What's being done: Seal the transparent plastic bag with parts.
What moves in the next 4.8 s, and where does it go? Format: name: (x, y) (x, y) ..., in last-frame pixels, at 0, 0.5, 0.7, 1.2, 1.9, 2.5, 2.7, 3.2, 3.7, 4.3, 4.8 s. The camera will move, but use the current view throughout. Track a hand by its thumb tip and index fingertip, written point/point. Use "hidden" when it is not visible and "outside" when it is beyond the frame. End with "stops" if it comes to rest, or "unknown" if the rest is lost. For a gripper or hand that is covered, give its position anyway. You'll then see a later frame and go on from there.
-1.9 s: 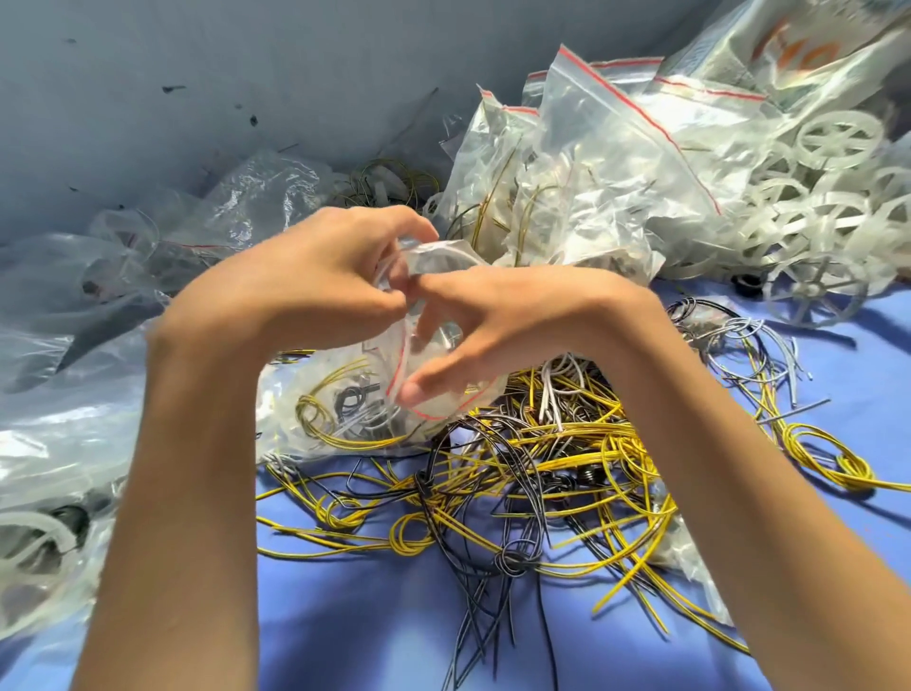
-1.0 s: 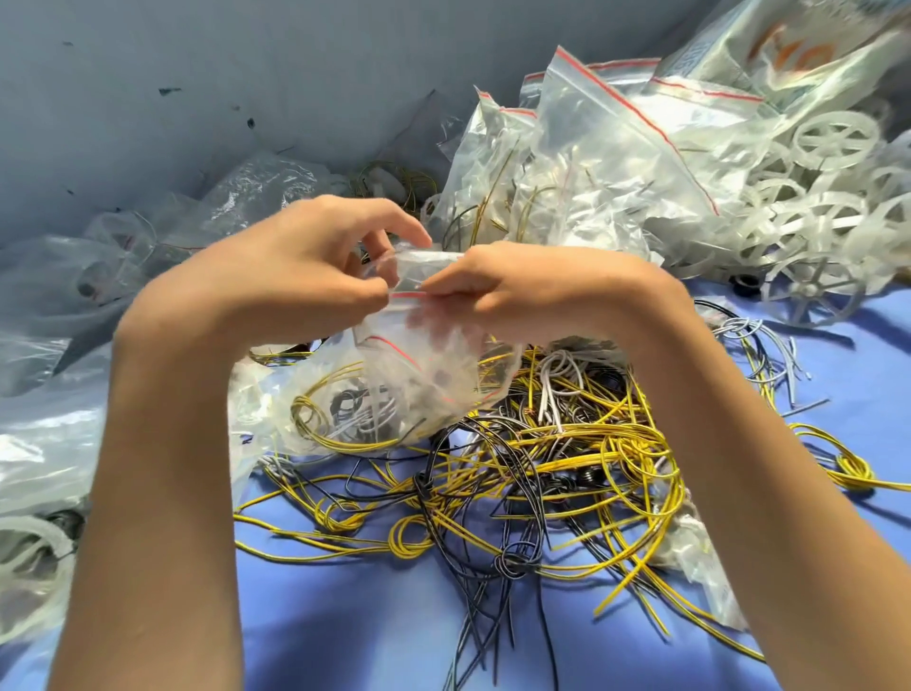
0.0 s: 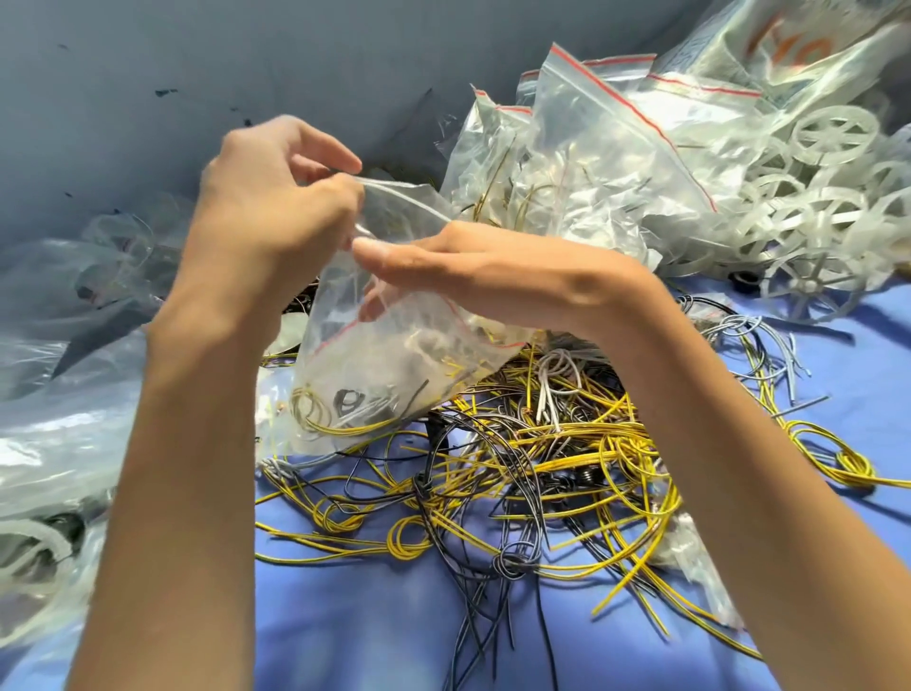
small zip bag with metal parts: (391, 356) (435, 331) (435, 340) (382, 423) (409, 405) (405, 415) (397, 410) (408, 397) (404, 404) (396, 413) (397, 413)
large zip bag with wheels and yellow wire: (391, 335) (420, 317) (420, 329) (368, 444) (403, 462) (398, 447) stops
left hand: (346, 191)/(370, 164) (442, 326)/(413, 264) (410, 326)/(394, 329) (436, 354)/(415, 340) (388, 238)/(388, 300) (326, 218)/(292, 279) (322, 234)/(303, 255) (332, 280)/(334, 295) (324, 283)/(310, 272) (311, 265)/(283, 247) (309, 266)/(274, 244)
right hand: (347, 256)/(376, 318) (468, 217)/(478, 265) (456, 212)/(471, 264) (437, 269)/(424, 278) (462, 283)/(456, 279) (482, 261)/(511, 287) (471, 246)/(503, 269) (472, 260)/(465, 276) (474, 279)/(496, 286) (487, 277)/(508, 299) (489, 274)/(503, 293)

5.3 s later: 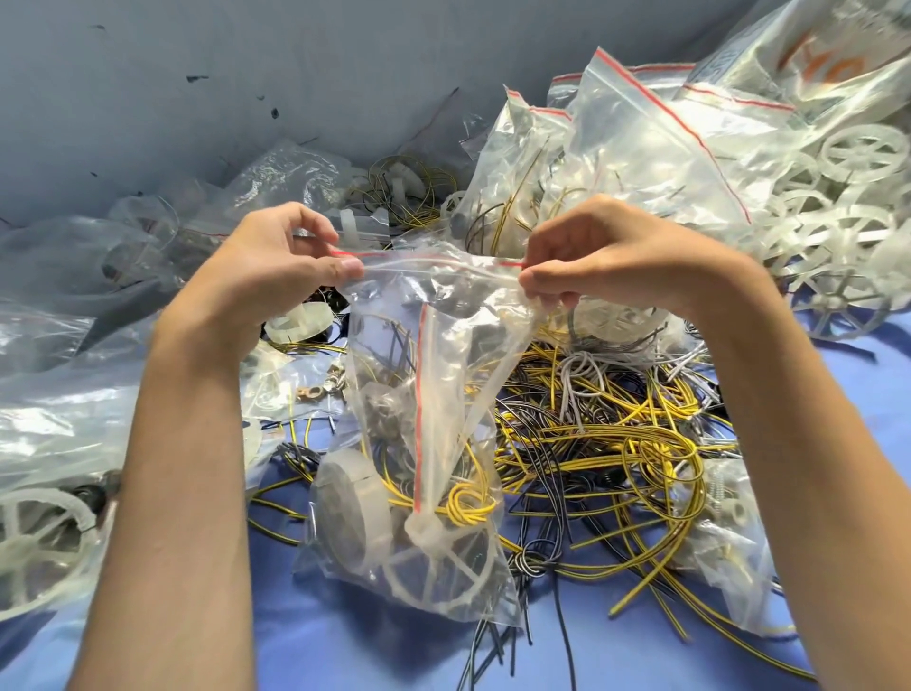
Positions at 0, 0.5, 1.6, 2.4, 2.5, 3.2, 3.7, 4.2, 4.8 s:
small zip bag with metal parts: (428, 402) (430, 402) (440, 416) (443, 419) (444, 415) (443, 415) (445, 419) (448, 408) (497, 334)
large zip bag with wheels and yellow wire: (420, 442) (425, 442) (430, 457) (435, 459) (438, 456) (437, 457) (440, 457) (449, 434) (465, 311)
left hand: (366, 264)/(340, 240) (389, 270)/(368, 231) (437, 285)/(439, 257) (477, 299)/(470, 263) (474, 290)/(464, 247) (453, 290)/(454, 250) (435, 281)/(441, 267) (483, 271)/(431, 246) (468, 283)/(435, 279)
right hand: (517, 282)/(527, 306) (498, 283)/(513, 310) (473, 290)/(486, 316) (473, 292)/(481, 308) (466, 286)/(476, 299) (462, 283)/(475, 299) (454, 273)/(477, 288) (478, 255)/(505, 290) (503, 149)/(508, 190)

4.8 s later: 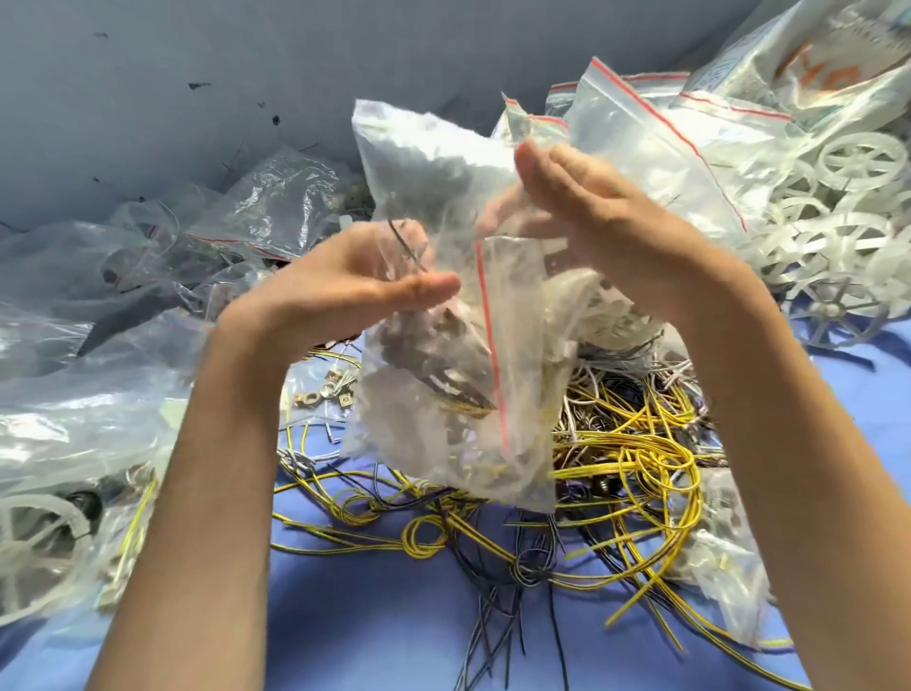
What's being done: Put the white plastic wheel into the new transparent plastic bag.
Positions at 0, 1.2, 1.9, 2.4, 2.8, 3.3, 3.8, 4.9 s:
large zip bag with wheels and yellow wire: (455, 321) (456, 278) (457, 283) (477, 276) stops
new transparent zip bag: (270, 214) (281, 212) (288, 215) (365, 312) (395, 332) (409, 303) (409, 301) (364, 282)
left hand: (462, 291)/(429, 287) (305, 294)/(286, 304) (306, 224)/(288, 237) (437, 222)/(427, 234) (457, 287)/(439, 290) (414, 265)/(409, 258) (384, 257)/(424, 250) (342, 298)/(348, 294)
right hand: (496, 158)/(503, 198) (413, 315)/(419, 245) (401, 305)/(422, 277) (400, 251)/(412, 190) (442, 235)/(432, 210) (460, 259)/(443, 203) (510, 320)/(496, 313) (395, 381)/(413, 390)

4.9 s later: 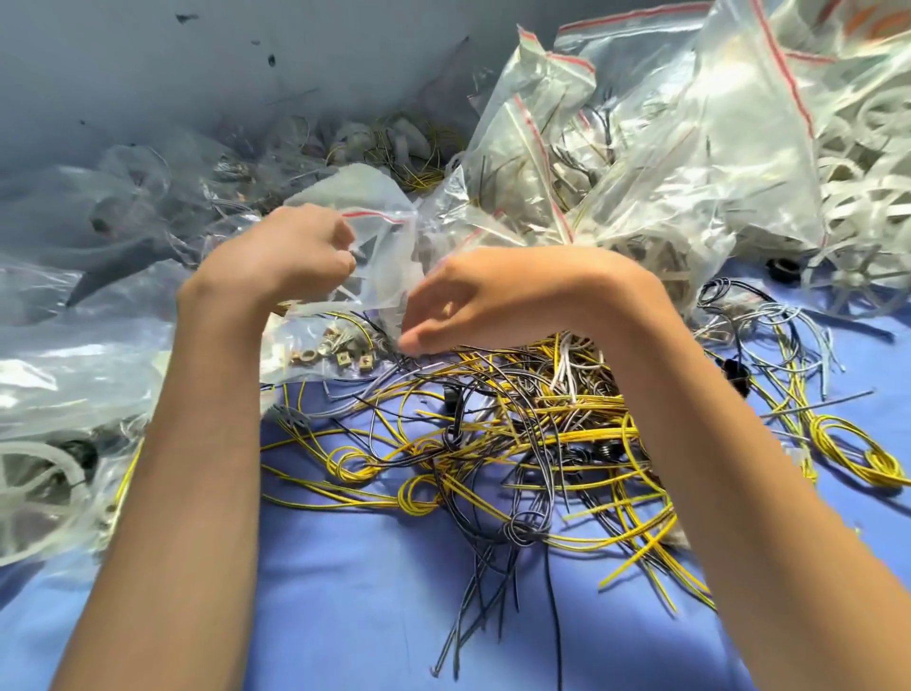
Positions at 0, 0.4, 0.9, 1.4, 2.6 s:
new transparent zip bag: (363, 235) (366, 242) (361, 235) (369, 222) (370, 282)
white plastic wheel with long shaft: hidden hidden hidden (266, 209) (440, 293)
left hand: (340, 252)/(347, 248) (335, 235)/(357, 230) (279, 259)/(284, 224) (298, 137)/(260, 141) (388, 214)/(460, 204)
right hand: (393, 338)/(412, 348) (396, 345)/(425, 355) (416, 323)/(432, 330) (389, 258)/(396, 197) (407, 263)/(426, 268)

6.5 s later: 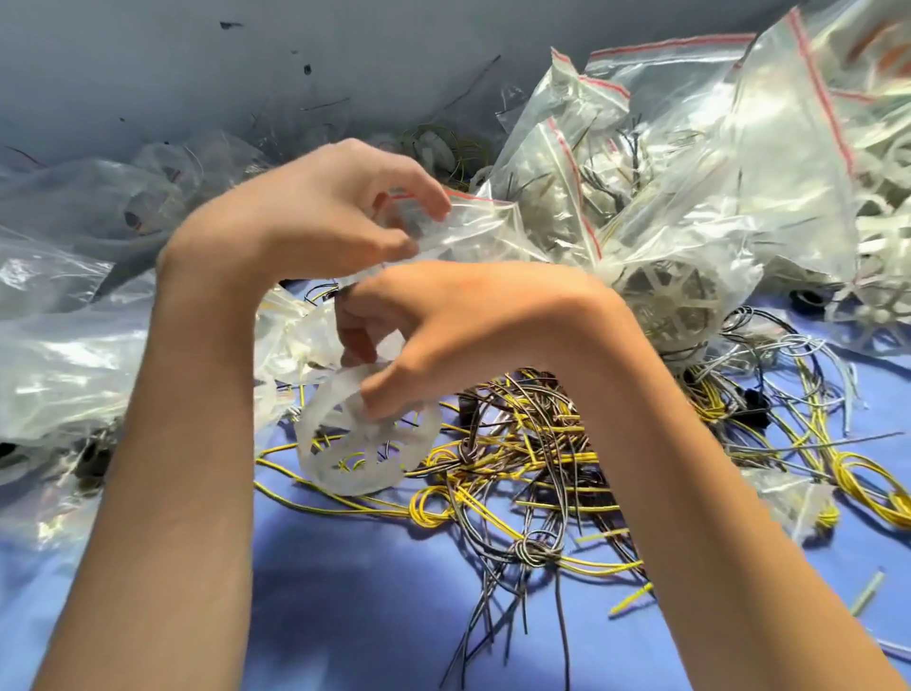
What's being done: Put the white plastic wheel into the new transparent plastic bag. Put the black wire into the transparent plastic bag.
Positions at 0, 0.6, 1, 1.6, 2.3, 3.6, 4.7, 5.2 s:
new transparent zip bag: (463, 235) (422, 277) (393, 308) (403, 279) (402, 274) (409, 327) (443, 344) (440, 349)
white plastic wheel with long shaft: hidden hidden hidden (377, 328) (375, 332) (386, 342) (385, 358) (381, 360)
white spoked plastic wheel: (367, 427) (431, 285) (425, 284) (419, 285) (404, 310) (440, 335) (434, 350) (423, 351)
knotted black wire bundle: (512, 496) (512, 496) (512, 496) (512, 496) (512, 496) (544, 207) (479, 230) (500, 213)
right hand: (350, 403)/(354, 364) (396, 235)/(444, 217) (406, 225)/(432, 225) (425, 228)/(422, 202) (486, 408)/(494, 386) (570, 172)/(529, 166) (465, 214)/(513, 263) (479, 178)/(494, 241)

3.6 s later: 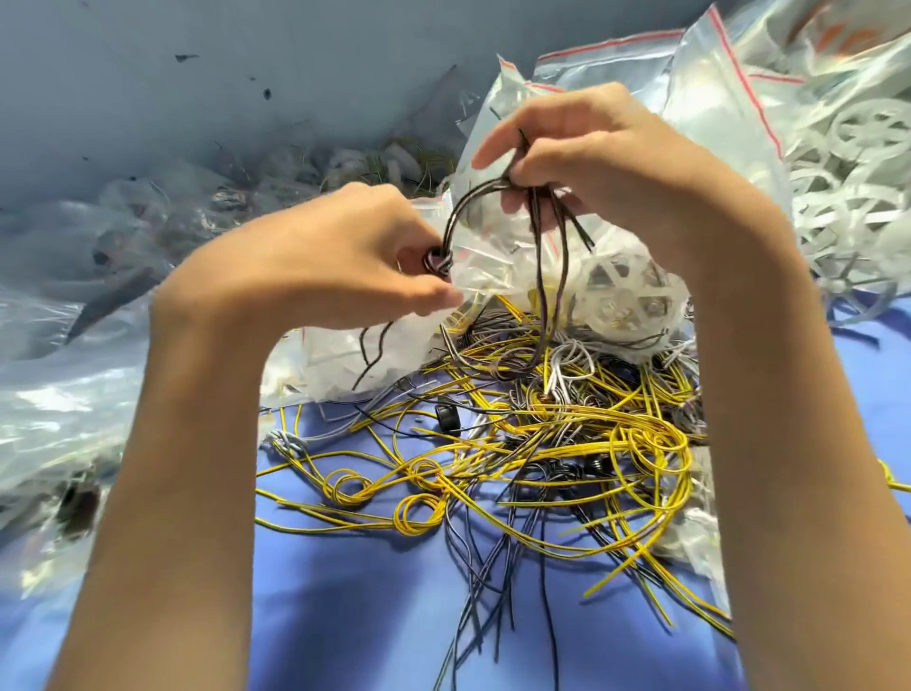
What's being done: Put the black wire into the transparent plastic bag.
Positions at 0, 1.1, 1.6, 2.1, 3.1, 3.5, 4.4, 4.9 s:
new transparent zip bag: (370, 342) (399, 356) (396, 361) (405, 359) (388, 324) (387, 322) (381, 324) (394, 346)
white plastic wheel with long shaft: (349, 359) (343, 375) (339, 377) (346, 372) (353, 360) (351, 358) (348, 361) (330, 367)
white spoked plastic wheel: (384, 349) (367, 363) (365, 365) (373, 363) (388, 350) (387, 348) (384, 350) (370, 360)
knotted black wire bundle: (491, 214) (427, 243) (442, 225) (487, 180) (436, 292) (432, 308) (394, 299) (452, 336)
left hand: (469, 288)/(418, 304) (447, 196)/(460, 259) (454, 255)/(432, 295) (429, 305)/(400, 323) (423, 203)/(412, 225) (415, 207)/(408, 227) (407, 211)/(402, 227) (493, 241)/(478, 211)
right hand: (512, 178)/(471, 176) (410, 229)/(465, 270) (415, 194)/(437, 253) (438, 257)/(467, 222) (468, 337)/(397, 305) (437, 312)/(404, 275) (391, 300)/(411, 320) (518, 335)/(493, 290)

